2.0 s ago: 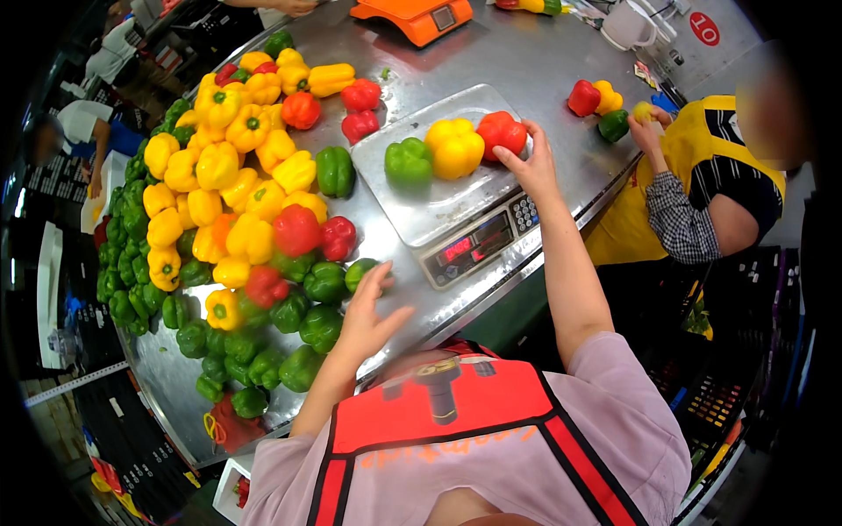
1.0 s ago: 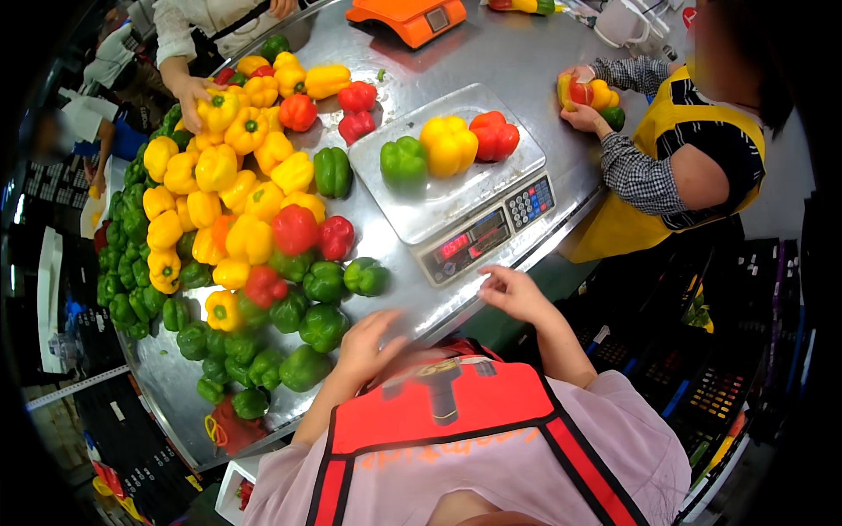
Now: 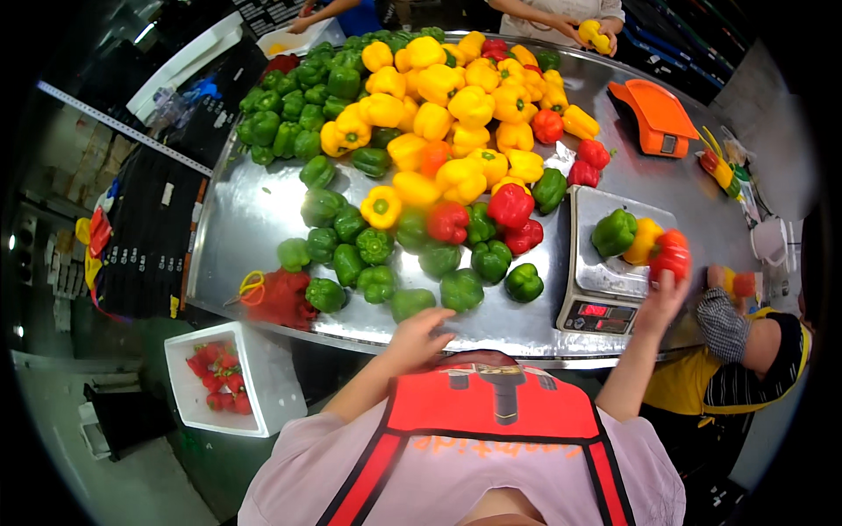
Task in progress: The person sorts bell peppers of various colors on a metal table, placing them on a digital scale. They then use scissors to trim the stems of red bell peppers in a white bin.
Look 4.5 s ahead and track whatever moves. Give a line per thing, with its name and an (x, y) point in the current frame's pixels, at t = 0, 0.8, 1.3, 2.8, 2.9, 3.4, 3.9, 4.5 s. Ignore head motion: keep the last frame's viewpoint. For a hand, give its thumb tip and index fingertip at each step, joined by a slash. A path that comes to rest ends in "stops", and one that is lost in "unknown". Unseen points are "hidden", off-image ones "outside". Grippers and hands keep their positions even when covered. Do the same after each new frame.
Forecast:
orange-red bell pepper: (670, 258) (560, 155) stops
orange and yellow scissors: (249, 289) (249, 289) (249, 289) (268, 284) (266, 284) (267, 270) (260, 304) (248, 315)
left hand: (452, 338)/(454, 314) (375, 342)/(364, 323) (393, 339)/(381, 321) (274, 359)/(265, 351) (277, 361)/(270, 355) (295, 368)/(279, 351) (287, 371)/(274, 354) (285, 379)/(271, 360)
right hand: (667, 268)/(681, 253) (432, 294)/(431, 274) (464, 298)/(462, 281) (283, 281)/(271, 261) (280, 282)/(271, 263) (279, 287)/(273, 256) (272, 327)/(266, 295) (256, 339)/(252, 308)

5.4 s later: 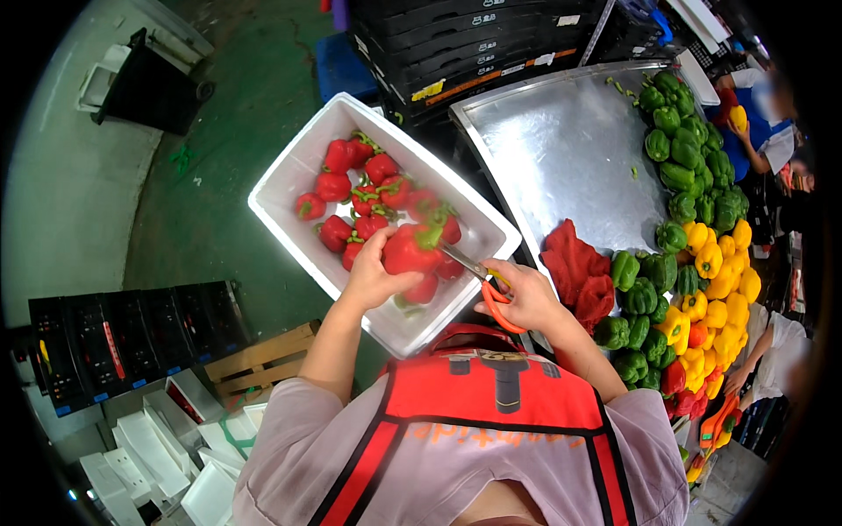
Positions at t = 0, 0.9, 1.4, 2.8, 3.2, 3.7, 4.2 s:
orange and yellow scissors: (487, 280) (508, 273) (583, 257) (586, 254) stops
long dark red bell pepper: (412, 250) (398, 249) (548, 273) (660, 486) stops
left hand: (418, 276)/(403, 233) (375, 239)/(413, 240) (536, 255)/(563, 268) (619, 377)/(616, 359) (616, 382)/(615, 364) (568, 357)/(567, 346) (459, 293)/(455, 280)
right hand: (481, 309)/(487, 263) (500, 269)/(508, 246) (578, 325)/(616, 292) (589, 510)/(588, 508) (596, 494)/(596, 491) (629, 414)/(635, 406) (576, 274)/(591, 255)

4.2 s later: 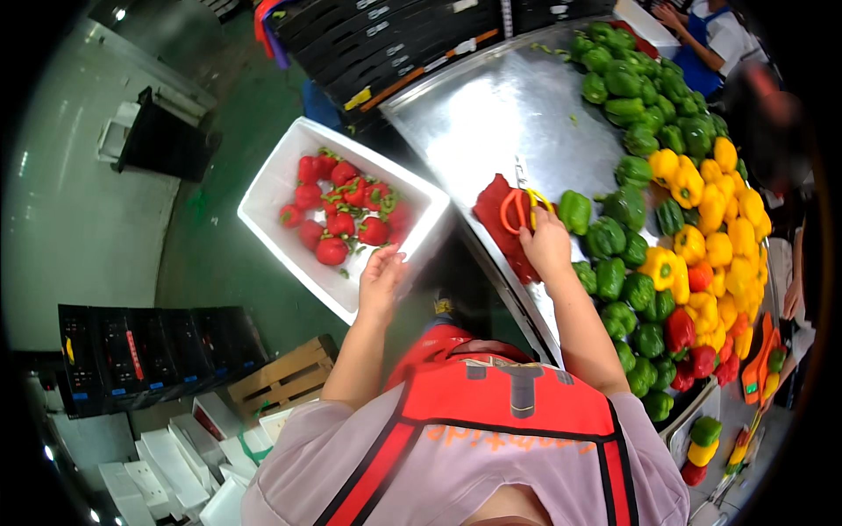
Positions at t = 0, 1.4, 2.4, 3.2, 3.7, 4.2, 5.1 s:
orange and yellow scissors: (524, 200) (523, 174) (535, 166) (402, 225) (404, 263) (520, 189) (527, 193)
red bell pepper: (308, 196) (313, 204) (306, 200) (319, 198) (338, 236) (382, 174) (696, 445)
left hand: (396, 258)/(394, 249) (324, 213)/(302, 208) (318, 208)/(299, 202) (347, 232)/(306, 187) (355, 265)/(326, 221) (346, 170)/(396, 168) (668, 398)/(666, 383)
right hand: (523, 228)/(535, 206) (520, 193)/(537, 163) (522, 173)/(539, 158) (401, 258)/(407, 211) (402, 263)/(411, 254) (521, 211)/(535, 184) (666, 433)/(695, 445)

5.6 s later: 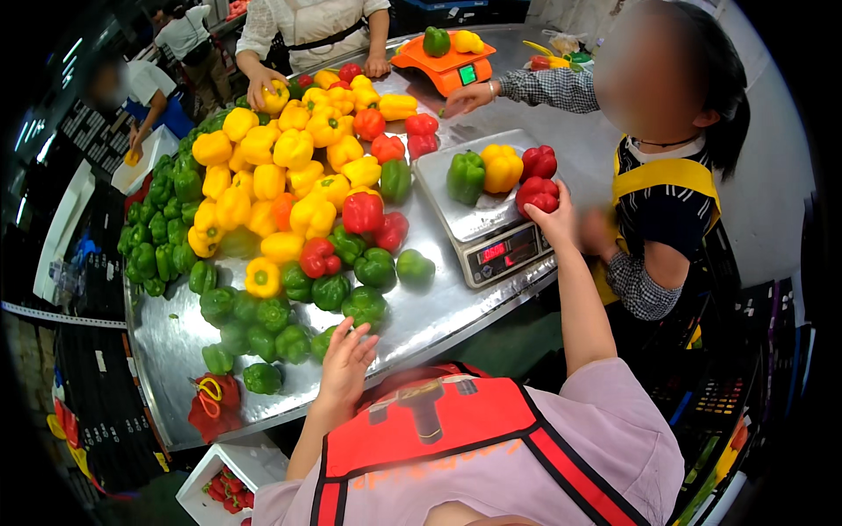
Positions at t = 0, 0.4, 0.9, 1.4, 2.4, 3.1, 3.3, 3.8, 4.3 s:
orange and yellow scissors: (208, 393) (208, 393) (208, 393) (208, 393) (208, 393) (206, 390) (209, 382) (217, 378) (225, 368)
long dark red bell pepper: (538, 163) (534, 154) (609, 101) (697, 143) (317, 260) stops
left hand: (350, 333)/(351, 319) (339, 339)/(338, 327) (339, 343)/(337, 333) (350, 332)/(348, 321) (294, 422)/(293, 412) (259, 517)/(261, 517) (265, 504)/(268, 510) (254, 519)/(266, 524) (255, 521)/outside
right hand: (527, 205)/(557, 179) (541, 159)/(563, 141) (616, 107)/(629, 98) (712, 176)/(728, 157) (318, 311)/(301, 275) (224, 391)/(214, 377) (226, 385)/(214, 366) (232, 379)/(222, 360) (238, 364)/(220, 346)

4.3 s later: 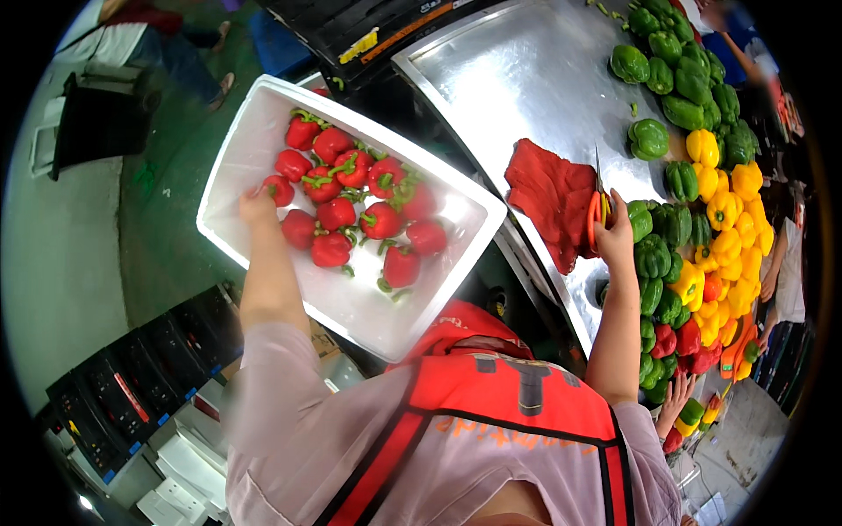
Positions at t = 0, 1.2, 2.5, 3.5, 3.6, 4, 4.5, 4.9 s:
orange and yellow scissors: (599, 206) (477, 263) (469, 287) (684, 224) (668, 220) (465, 221) (479, 258) (470, 279)
red bell pepper: (276, 191) (423, 252) (385, 287) (645, 173) stops
large red bell pepper: (416, 201) (416, 201) (416, 201) (380, 179) (379, 182) (415, 225) (386, 236) (372, 248)
left hand: (264, 185)/(252, 187) (459, 285)/(387, 223) (408, 308)/(347, 278) (382, 183)/(372, 177) (373, 180)/(365, 180) (355, 205)/(373, 194) (409, 259)/(340, 228) (398, 266)/(331, 247)
right hand: (598, 219)/(613, 189) (455, 288)/(459, 215) (454, 293)/(449, 265) (666, 209)/(694, 200) (641, 207)/(672, 187) (439, 241)/(442, 183) (462, 276)/(460, 223) (459, 291)/(456, 250)

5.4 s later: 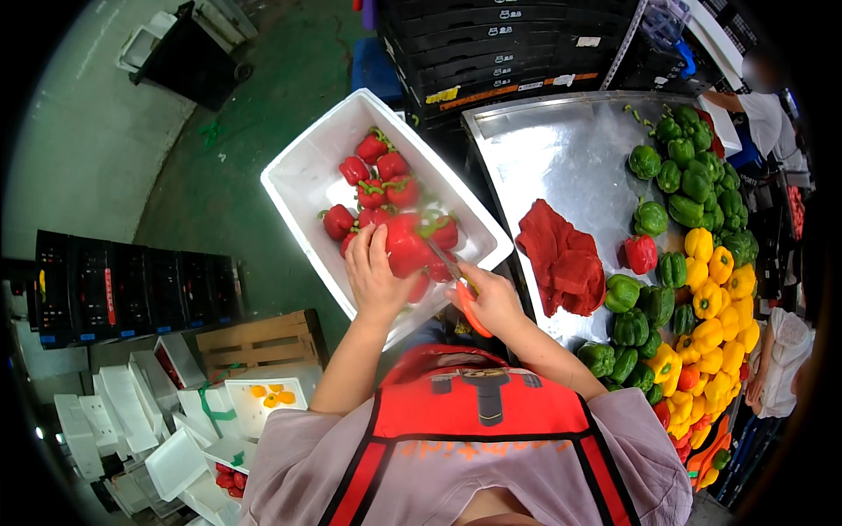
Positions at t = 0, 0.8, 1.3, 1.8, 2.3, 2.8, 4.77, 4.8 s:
orange and yellow scissors: (460, 283) (471, 251) (474, 258) (522, 241) (585, 256) (568, 277) (574, 259) (574, 257)
large red bell pepper: (405, 245) (433, 258) (452, 257) (478, 249) (581, 226) (549, 235) (562, 110) (562, 110)
red bell pepper: (337, 222) (337, 222) (337, 222) (337, 222) (337, 222) (337, 222) (356, 201) (359, 203)
left hand: (415, 266)/(383, 225) (411, 269)/(438, 240) (447, 259)/(445, 245) (402, 224)/(397, 220) (394, 265)/(383, 252) (530, 268)/(522, 257) (366, 218)/(328, 193) (370, 221)/(332, 193)
right hand: (453, 291)/(457, 266) (444, 290)/(454, 227) (455, 287)/(475, 235) (508, 251)/(496, 223) (610, 228)/(577, 216) (583, 236)/(549, 218) (559, 264)/(581, 243) (558, 263)/(581, 242)

